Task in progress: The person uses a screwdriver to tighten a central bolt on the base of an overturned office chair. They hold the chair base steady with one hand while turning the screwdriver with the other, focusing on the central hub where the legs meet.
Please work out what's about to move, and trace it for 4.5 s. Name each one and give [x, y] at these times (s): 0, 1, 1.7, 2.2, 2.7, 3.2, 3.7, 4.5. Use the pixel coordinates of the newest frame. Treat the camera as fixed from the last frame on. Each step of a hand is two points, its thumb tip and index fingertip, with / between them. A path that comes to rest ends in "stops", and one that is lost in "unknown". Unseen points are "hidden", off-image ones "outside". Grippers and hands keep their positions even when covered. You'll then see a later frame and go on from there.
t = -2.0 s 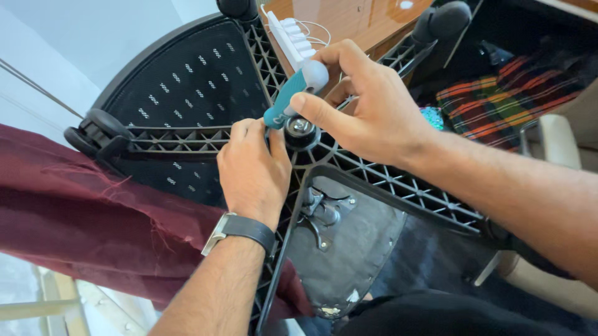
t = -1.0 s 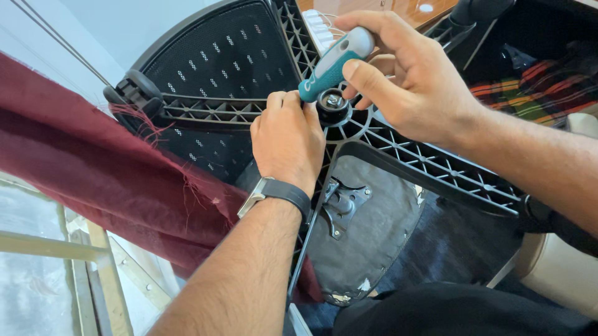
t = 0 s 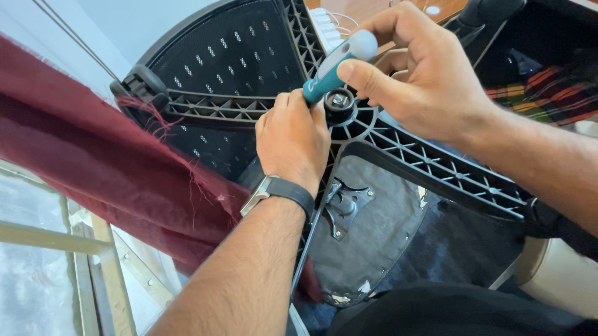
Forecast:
right hand: [344, 68]/[352, 33] [352, 70]/[345, 29] [367, 69]/[353, 20] [358, 70]/[335, 27] [357, 66]/[335, 19] [362, 70]/[340, 32] [348, 62]/[349, 28] [349, 76]/[344, 41]

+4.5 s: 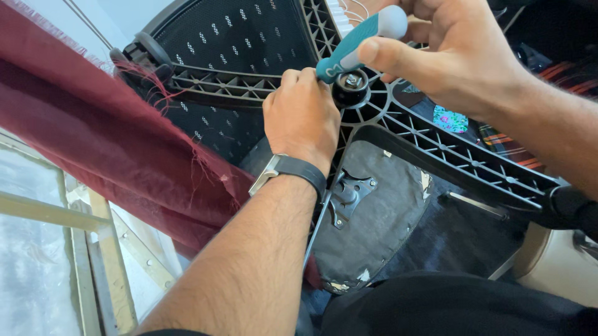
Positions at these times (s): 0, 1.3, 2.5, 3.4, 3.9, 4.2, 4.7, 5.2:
teal and grey screwdriver: [356, 47] [353, 43] [359, 43] [362, 43] [355, 46] [346, 55] [374, 36] [369, 47]
right hand: [369, 55]/[366, 18] [382, 44]/[375, 17] [373, 36]/[383, 8] [373, 40]/[385, 9] [379, 39]/[377, 37] [379, 42]/[381, 57] [375, 38]/outside [387, 64]/[385, 21]

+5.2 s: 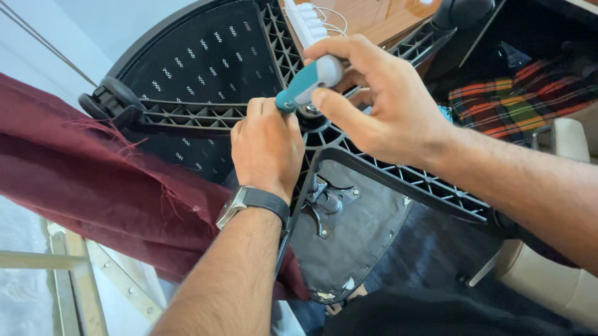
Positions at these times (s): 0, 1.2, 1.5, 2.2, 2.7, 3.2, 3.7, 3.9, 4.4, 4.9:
teal and grey screwdriver: [306, 86] [303, 81] [300, 81] [311, 80] [318, 79] [320, 81] [291, 77] [296, 72] [296, 65] [287, 73]
left hand: [289, 109]/[282, 108] [287, 107]/[282, 110] [286, 106]/[283, 108] [289, 109]/[284, 106] [289, 108]/[284, 104] [290, 110]/[284, 104] [289, 101]/[281, 108] [290, 104]/[266, 87] [288, 102]/[277, 96] [289, 106]/[268, 86]
right hand: [324, 101]/[320, 60] [308, 99]/[301, 59] [312, 99]/[302, 57] [334, 97]/[319, 59] [324, 94]/[331, 70] [329, 98]/[334, 40] [306, 99]/[276, 55] [295, 95]/[295, 71] [287, 104]/[295, 85] [289, 97]/[277, 55]

